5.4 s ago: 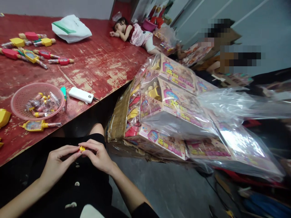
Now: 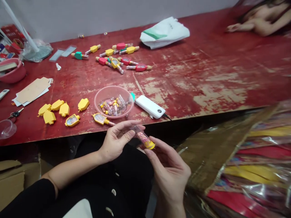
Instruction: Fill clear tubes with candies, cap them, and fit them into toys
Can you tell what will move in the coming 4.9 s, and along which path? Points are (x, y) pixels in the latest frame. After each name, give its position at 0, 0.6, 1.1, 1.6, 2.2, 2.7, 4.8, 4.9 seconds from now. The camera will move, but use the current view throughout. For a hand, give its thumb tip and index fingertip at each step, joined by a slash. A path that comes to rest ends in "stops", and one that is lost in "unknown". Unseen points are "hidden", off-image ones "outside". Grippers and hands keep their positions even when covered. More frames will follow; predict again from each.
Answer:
clear candy tube with yellow cap: (144, 139) (138, 146) (135, 141) (142, 144) (135, 146) (134, 149) (143, 154) (143, 155)
left hand: (137, 133)/(140, 123) (136, 137)/(138, 129) (133, 133)/(132, 123) (143, 140)/(142, 126) (133, 135)/(138, 129) (137, 138)/(140, 133) (139, 156)/(141, 146) (137, 155)/(140, 146)
right hand: (144, 150)/(151, 138) (147, 156)/(145, 157) (149, 152)/(145, 153) (149, 155)/(142, 148) (144, 157)/(141, 150) (141, 160)/(138, 159) unknown

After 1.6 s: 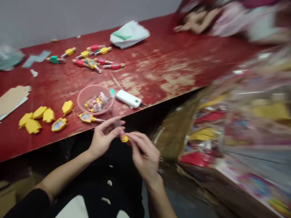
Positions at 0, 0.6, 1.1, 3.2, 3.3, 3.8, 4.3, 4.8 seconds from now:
clear candy tube with yellow cap: (122, 133) (117, 137) (117, 139) (123, 141) (124, 143) (119, 145) (124, 147) (124, 144)
left hand: (121, 129)/(119, 118) (113, 127)/(117, 122) (116, 129)/(119, 125) (120, 144)/(121, 135) (119, 144)/(121, 136) (122, 149)/(124, 139) (125, 150)/(127, 145) (123, 146)/(123, 141)
right hand: (129, 142)/(122, 136) (126, 144)/(122, 139) (125, 148)/(121, 147) unknown

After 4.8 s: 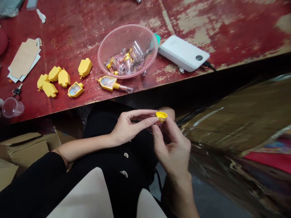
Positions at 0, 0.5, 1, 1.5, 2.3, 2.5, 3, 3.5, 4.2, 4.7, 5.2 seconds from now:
clear candy tube with yellow cap: (161, 119) (162, 120) (172, 119) (171, 119) (170, 120) (170, 120) (165, 107) (175, 104) (169, 103) (175, 107) (177, 116)
left hand: (162, 122)/(161, 114) (163, 122)/(163, 115) (173, 122)/(175, 115) (176, 123)/(175, 115) (170, 122)/(172, 114) (169, 121)/(175, 116) (163, 108)/(167, 103) (170, 103)/(173, 102) (167, 102)/(170, 99) (173, 107)/(179, 104) (174, 116)/(185, 111)
right hand: (151, 129)/(158, 112) (153, 130)/(168, 111) (159, 127)/(181, 111) (158, 127)/(182, 111) (159, 126)/(181, 109) (159, 126)/(182, 109) (166, 118)/(182, 97) (169, 114)/(198, 89) (162, 112)/(179, 90) (173, 118)/(198, 96) (161, 123)/(186, 108)

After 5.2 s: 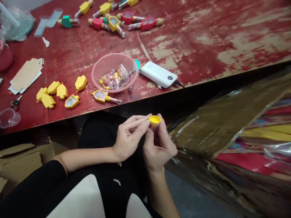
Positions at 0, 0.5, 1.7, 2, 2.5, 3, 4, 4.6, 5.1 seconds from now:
clear candy tube with yellow cap: (154, 124) (158, 124) (161, 131) (161, 132) (157, 121) (143, 114) (155, 125) (147, 129) (146, 130)
left hand: (150, 123)/(158, 119) (156, 127)/(159, 119) (162, 130)/(162, 123) (164, 131)/(162, 124) (160, 124)/(154, 117) (147, 118)/(144, 114) (148, 125)/(147, 114) (141, 130)/(143, 119) (139, 130)/(140, 122)
right hand: (145, 130)/(160, 117) (150, 131)/(151, 118) (162, 135)/(160, 120) (163, 136)/(159, 120) unknown

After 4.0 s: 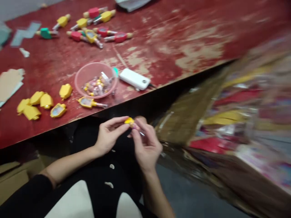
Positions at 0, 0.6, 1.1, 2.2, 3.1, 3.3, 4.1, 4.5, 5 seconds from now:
clear candy tube with yellow cap: (134, 126) (128, 131) (127, 132) (128, 132) (121, 134) (119, 137) (114, 149) stops
left hand: (128, 127)/(127, 117) (123, 133)/(123, 123) (121, 133)/(121, 125) (120, 130)/(120, 128) (123, 136)/(124, 127) (121, 134)/(125, 129) (119, 143)/(119, 147) (120, 145)/(119, 148) (122, 150)/(121, 147)
right hand: (131, 131)/(135, 120) (126, 137)/(131, 127) (130, 138)/(135, 126) (132, 134)/(132, 127) (122, 140)/(126, 135) (126, 138)/(126, 134) (121, 149)/(116, 140) (120, 151)/(116, 142) (122, 151)/(117, 142)

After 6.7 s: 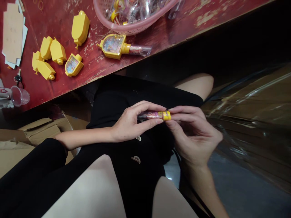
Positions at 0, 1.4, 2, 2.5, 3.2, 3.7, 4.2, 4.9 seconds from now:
clear candy tube with yellow cap: (154, 116) (155, 114) (155, 122) (146, 132) stops
left hand: (166, 121)/(166, 113) (161, 119)/(166, 110) (166, 121)/(164, 118) (153, 129)/(154, 132) (150, 130)/(154, 136) (150, 132)/(150, 139) (151, 131)/(154, 135) (154, 128)/(149, 123)
right hand: (165, 121)/(167, 117) (164, 119)/(164, 117) (162, 122)/(164, 112) (152, 132)/(151, 125) (151, 134)/(150, 128) (152, 135)/(151, 130) (151, 135)/(150, 130) (150, 133)/(151, 125)

